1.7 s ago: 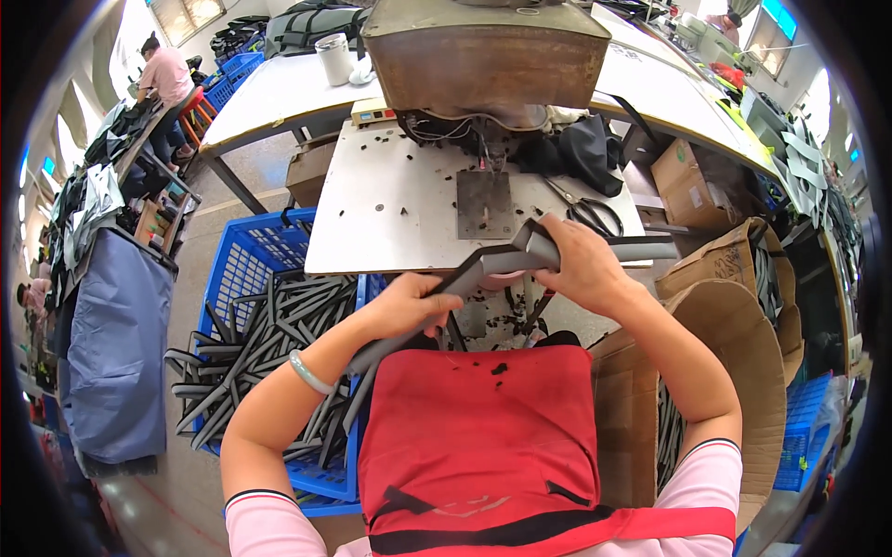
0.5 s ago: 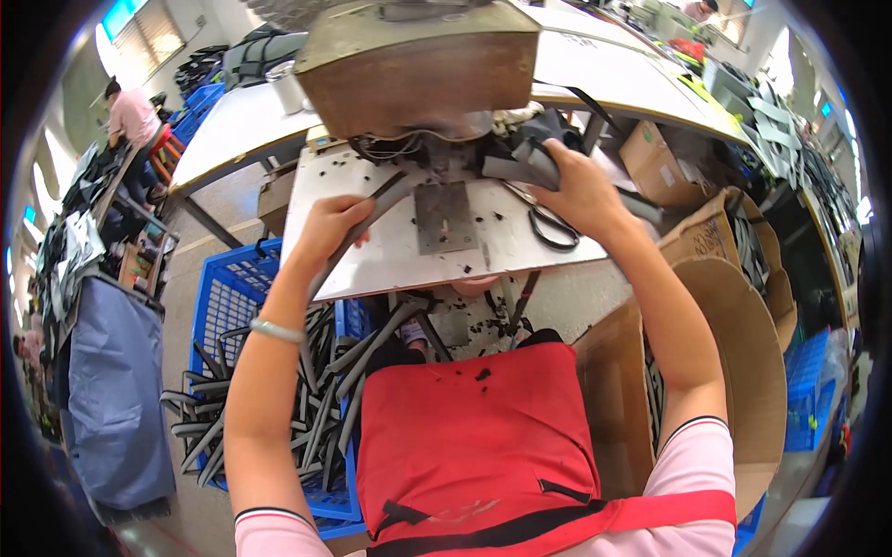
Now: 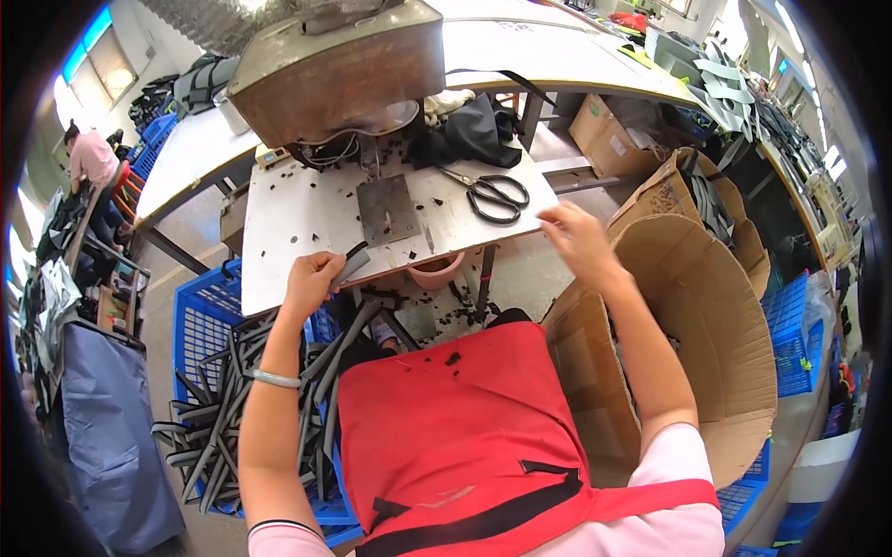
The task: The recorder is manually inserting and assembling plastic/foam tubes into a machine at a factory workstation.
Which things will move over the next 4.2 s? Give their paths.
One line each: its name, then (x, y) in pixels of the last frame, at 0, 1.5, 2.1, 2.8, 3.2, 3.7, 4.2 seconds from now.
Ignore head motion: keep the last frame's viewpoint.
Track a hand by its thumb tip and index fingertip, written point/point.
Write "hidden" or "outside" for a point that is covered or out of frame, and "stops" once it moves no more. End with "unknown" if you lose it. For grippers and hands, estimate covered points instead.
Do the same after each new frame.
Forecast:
black-handled scissors: (485, 192) (475, 181) (472, 178) (435, 180) stops
long grey strip of linked tubes: (341, 270) (351, 232) (364, 211) (396, 311) (383, 226) (383, 197) (351, 321)
left hand: (344, 255)/(347, 266) (357, 222)/(353, 215) (363, 204)/(364, 201) (394, 311)/(397, 325) (378, 223)/(378, 225) (377, 191)/(378, 197) (406, 235)/(398, 244)
right hand: (549, 231)/(547, 215) (486, 197)/(494, 178) (484, 207)/(482, 196) (472, 289)/(469, 267) (463, 219)/(468, 200) (453, 192)/(451, 171) (402, 314)/(390, 307)

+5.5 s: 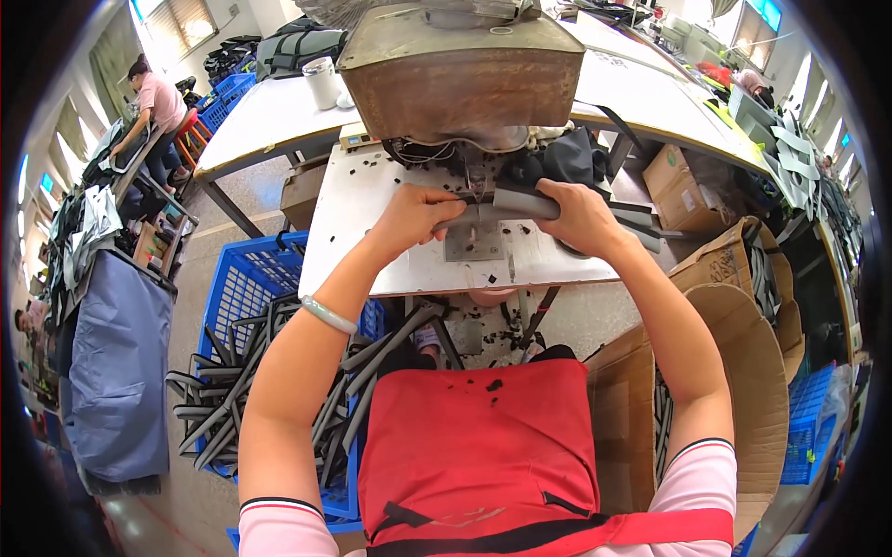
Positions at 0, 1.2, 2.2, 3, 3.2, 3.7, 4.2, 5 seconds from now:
black-handled scissors: (569, 246) (537, 245) (554, 232) (563, 222) stops
long grey strip of linked tubes: (460, 213) (409, 253) (359, 277) (515, 346) (468, 412) (454, 381) (465, 358) (472, 223)
left hand: (462, 206)/(460, 211) (412, 247)/(414, 246) (453, 245)/(449, 240) (544, 304)/(537, 305) (531, 336)/(526, 336) (443, 388)/(439, 392) (457, 357)/(455, 358) (471, 219)/(464, 217)
right hand: (542, 221)/(545, 197) (552, 272)/(553, 254) (559, 248)/(570, 226) (451, 400)/(436, 387) (479, 399)/(477, 387) (512, 395)/(506, 371) (511, 357)/(502, 336) (518, 234)/(525, 212)

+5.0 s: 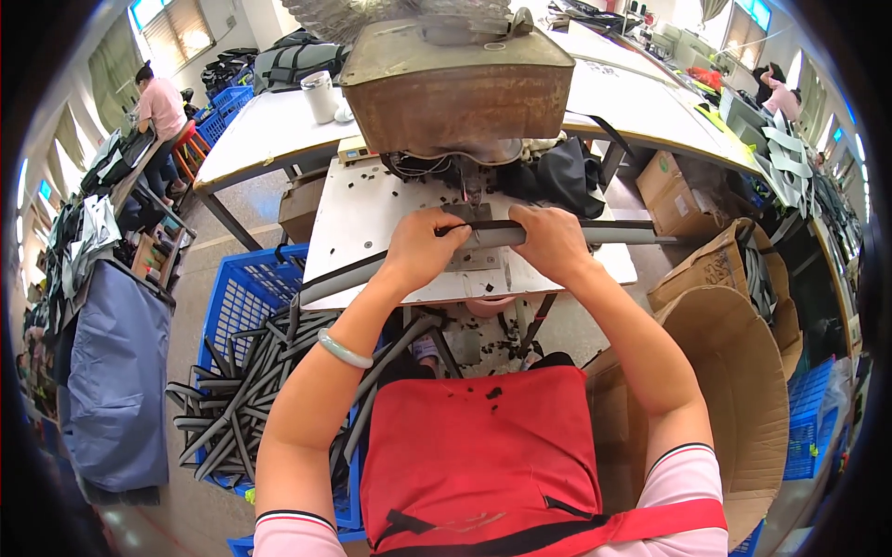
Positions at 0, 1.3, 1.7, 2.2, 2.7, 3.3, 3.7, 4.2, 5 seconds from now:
long grey strip of linked tubes: (467, 235) (454, 326) (466, 247) (465, 229) (404, 351) (467, 300) (473, 240) (465, 220) (413, 305)
bunch of cut grey tubes: hidden (578, 304) (598, 254) (591, 237) (511, 332) (565, 281) (571, 230) (569, 213) hidden
left hand: (466, 231)/(459, 229) (447, 325)/(443, 334) (467, 242)/(460, 242) (461, 223)/(459, 228) (486, 278)/(477, 274) (461, 295)/(460, 299) (467, 233)/(467, 239) (461, 212)/(462, 219) (429, 282)/(436, 285)
right hand: (512, 245)/(518, 223) (518, 332)/(518, 299) (546, 264)/(560, 239) (535, 248)/(543, 215) (474, 349)/(461, 336) (556, 307)/(565, 270) (559, 257)/(569, 224) (553, 235)/(560, 197) (591, 257)/(591, 242)

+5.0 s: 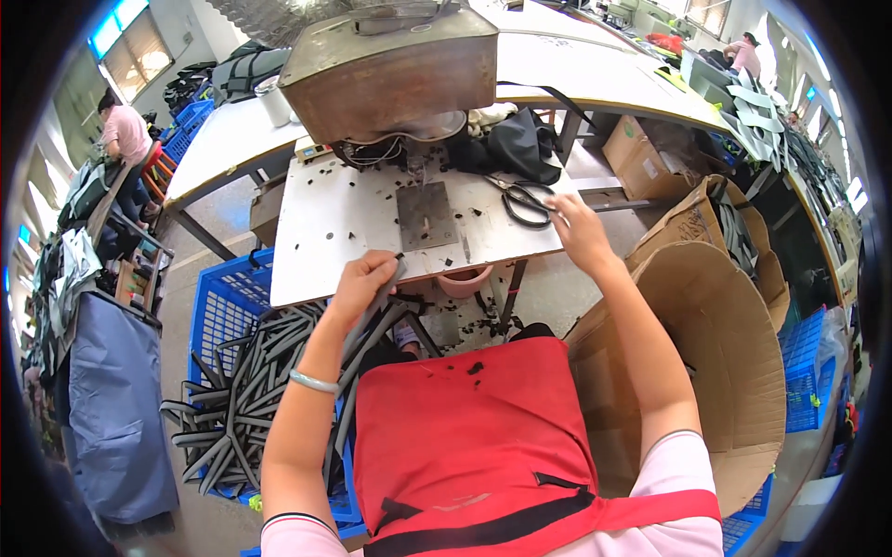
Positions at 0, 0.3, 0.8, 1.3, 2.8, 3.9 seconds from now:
black-handled scissors: (519, 199) (482, 224) (443, 355) (501, 212) (479, 201) (479, 201)
long grey strip of linked tubes: (381, 288) (397, 313) (405, 323) (400, 278) (454, 356) (423, 205)
left hand: (393, 263)/(400, 266) (399, 303)/(405, 302) (418, 322)/(421, 318) (404, 270)/(403, 266) (443, 357)/(443, 359) (412, 203)/(411, 208)
right hand: (554, 222)/(552, 208) (513, 245)/(516, 232) (457, 382)/(470, 351) (518, 228)/(523, 207) (501, 355)/(499, 332) (472, 208)/(469, 185)

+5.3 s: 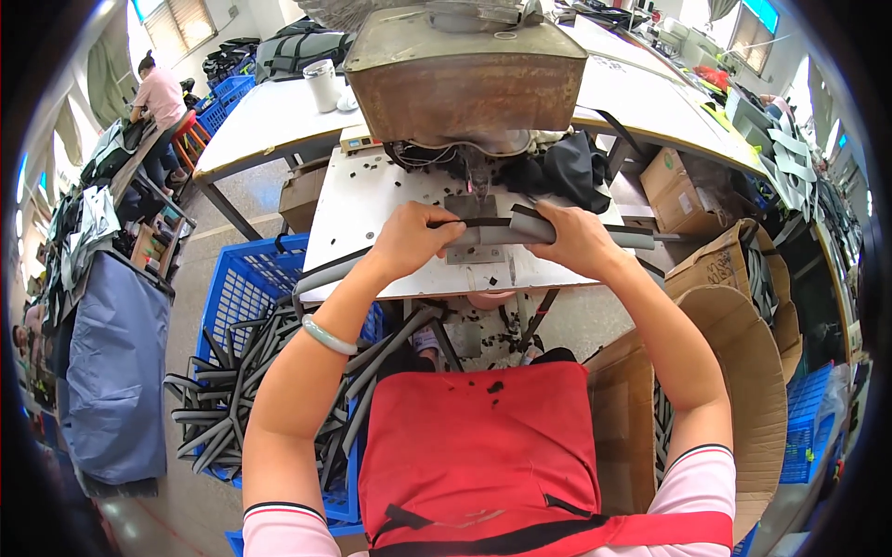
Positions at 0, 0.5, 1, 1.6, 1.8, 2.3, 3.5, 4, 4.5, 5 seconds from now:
long grey strip of linked tubes: (467, 233) (462, 212) (516, 280) (464, 269) (468, 251) (472, 220) (453, 329) (475, 252) (474, 221) (424, 264)
bunch of cut grey tubes: (578, 233) (578, 213) (526, 313) (568, 253) (578, 237) (581, 214) (561, 289) (593, 235) (590, 216) (578, 231)
left hand: (460, 228)/(454, 233) (455, 202)/(454, 211) (518, 270)/(514, 268) (457, 266)/(456, 273) (463, 246)/(461, 251) (468, 216)/(464, 219) (446, 313)/(448, 312) (469, 249)/(463, 244) (467, 217)/(463, 221) (458, 224)/(454, 224)
right hand: (532, 248)/(545, 221) (534, 221)/(543, 187) (423, 335)/(412, 312) (555, 274)/(558, 241) (563, 253)/(570, 223) (563, 234)/(568, 201) (558, 315)/(570, 282) (573, 249)/(583, 218) (562, 226)/(572, 206) (558, 269)/(566, 233)

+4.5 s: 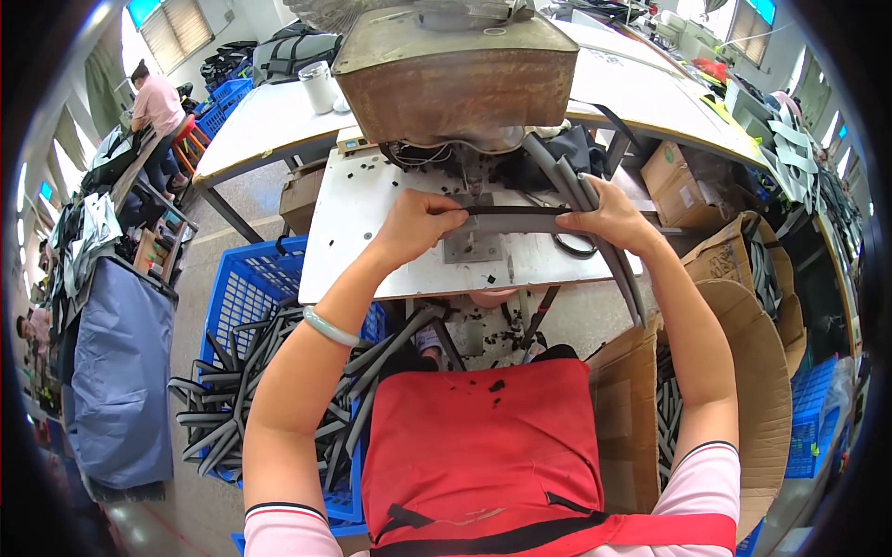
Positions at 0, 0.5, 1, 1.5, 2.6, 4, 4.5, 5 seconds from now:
long grey strip of linked tubes: (471, 220) (422, 264) (410, 354) (462, 281) (426, 198) (467, 256) (469, 223) (456, 209)
bunch of cut grey tubes: (588, 212) (576, 227) (540, 330) (589, 267) (590, 212) (592, 236) (592, 218) (596, 217)
left hand: (463, 216)/(460, 220) (455, 223)/(451, 223) (488, 288)/(488, 295) (454, 281)/(445, 278) (426, 196)/(428, 202) (460, 256)/(455, 254) (461, 219)/(459, 220) (458, 201)/(456, 208)
right hand: (560, 222)/(569, 202) (556, 267)/(565, 230) (499, 345)/(491, 329) (577, 294)/(586, 252) (576, 243)/(587, 212) (579, 258)/(580, 235) (573, 226)/(576, 209) (576, 222)/(583, 209)

